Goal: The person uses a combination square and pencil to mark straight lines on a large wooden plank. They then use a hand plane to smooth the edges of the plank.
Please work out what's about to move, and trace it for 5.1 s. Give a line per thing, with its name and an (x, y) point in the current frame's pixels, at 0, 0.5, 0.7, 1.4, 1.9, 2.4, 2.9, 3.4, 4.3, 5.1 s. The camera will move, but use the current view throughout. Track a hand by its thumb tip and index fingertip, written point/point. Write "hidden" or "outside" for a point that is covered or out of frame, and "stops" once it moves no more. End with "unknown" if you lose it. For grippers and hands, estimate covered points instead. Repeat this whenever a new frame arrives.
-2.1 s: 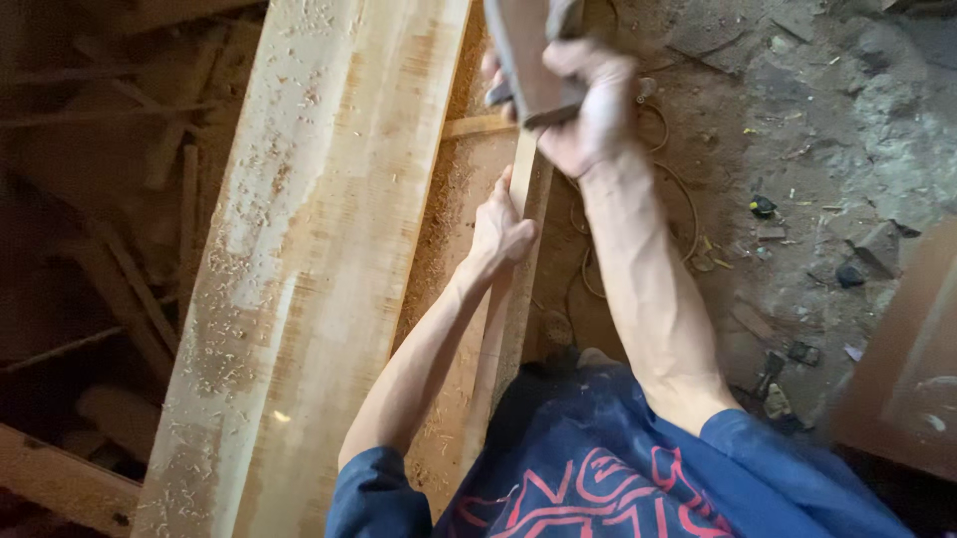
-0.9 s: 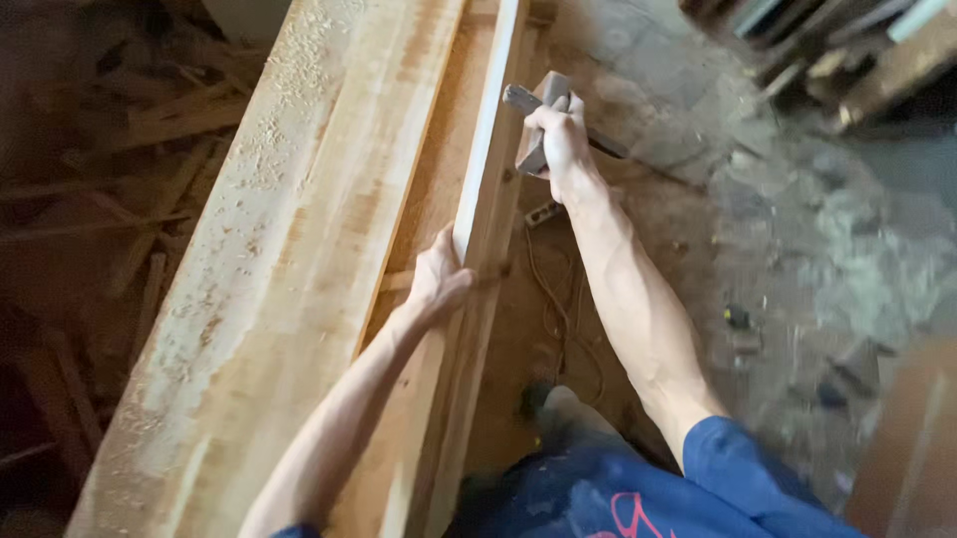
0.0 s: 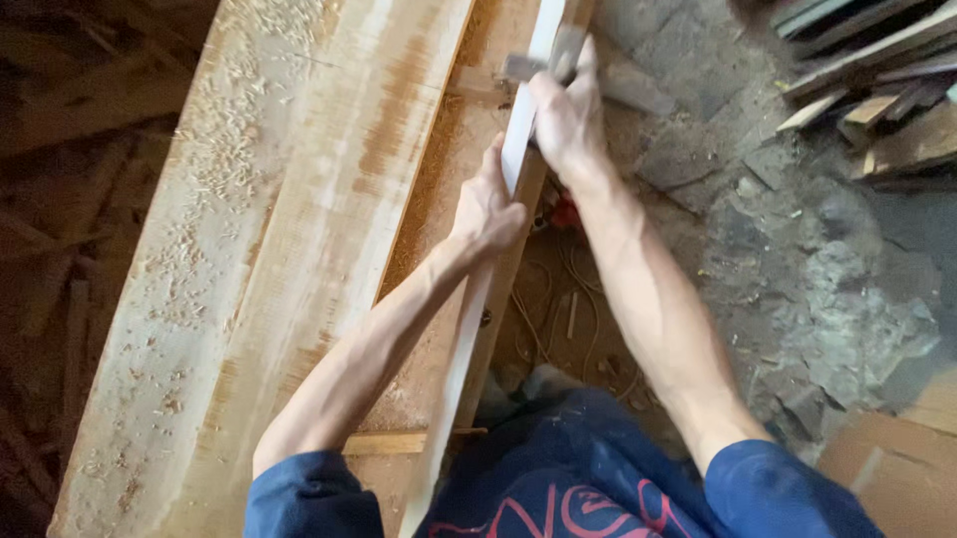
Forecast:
dark wooden marking gauge: (562, 72) (565, 76) (580, 27) outside outside outside outside outside outside (525, 60)
long narrow wooden plank: (490, 247) (497, 229) (495, 236) (527, 111) outside outside outside outside outside (438, 273)
left hand: (513, 201)/(495, 129) (516, 212)/(493, 134) (514, 209)/(495, 129) (513, 180)/(495, 114) outside outside outside outside outside (487, 157)/(463, 147)
right hand: (540, 82)/(594, 21) (541, 90)/(589, 25) (555, 43)/(584, 2) outside outside outside outside outside outside (502, 80)/(555, 7)

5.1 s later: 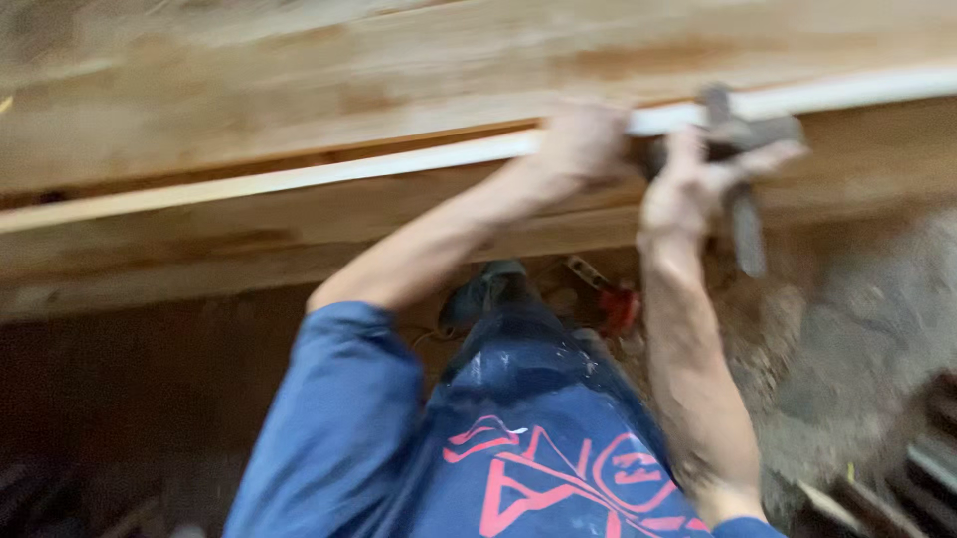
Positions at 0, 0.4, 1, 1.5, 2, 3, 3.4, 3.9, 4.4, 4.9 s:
dark wooden marking gauge: (728, 146) (553, 224) (366, 225) (218, 227) (148, 245) (5, 280) (61, 262) outside outside outside
long narrow wooden plank: (478, 167) (225, 245) (169, 230) (20, 247) outside outside outside outside outside outside
left hand: (611, 162)/(611, 133) (393, 221)/(390, 209) (271, 209)/(264, 192) (98, 222)/(92, 210) (3, 241)/(5, 238) outside outside outside outside outside
right hand: (695, 131)/(803, 150) (549, 191)/(592, 181) (328, 215)/(426, 225) (172, 212)/(271, 230) unknown

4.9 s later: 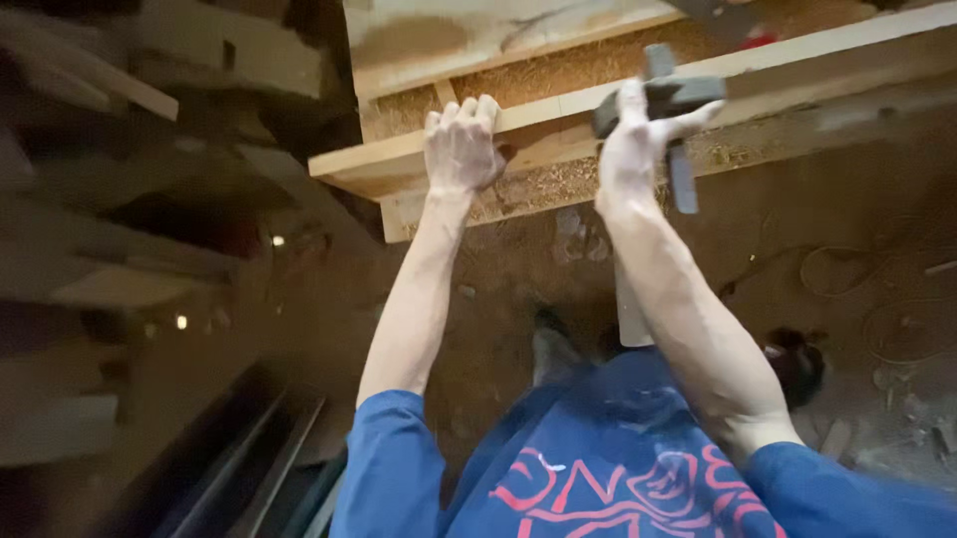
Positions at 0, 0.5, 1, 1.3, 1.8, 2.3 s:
dark wooden marking gauge: (665, 105) (627, 119) (621, 115) (547, 129) (591, 126) (602, 61)
long narrow wooden plank: (628, 108) (611, 123) (510, 143) (510, 137) (524, 132) (621, 108)
left hand: (493, 130)/(485, 120) (448, 140)/(459, 133) (441, 145)/(442, 145) (446, 145)/(442, 139) (438, 149)/(429, 143) (385, 169)/(347, 154)
right hand: (636, 89)/(722, 107) (595, 98)/(677, 120) (578, 94)/(668, 113) (521, 120)/(604, 134) (555, 108)/(636, 131) (550, 72)/(656, 16)

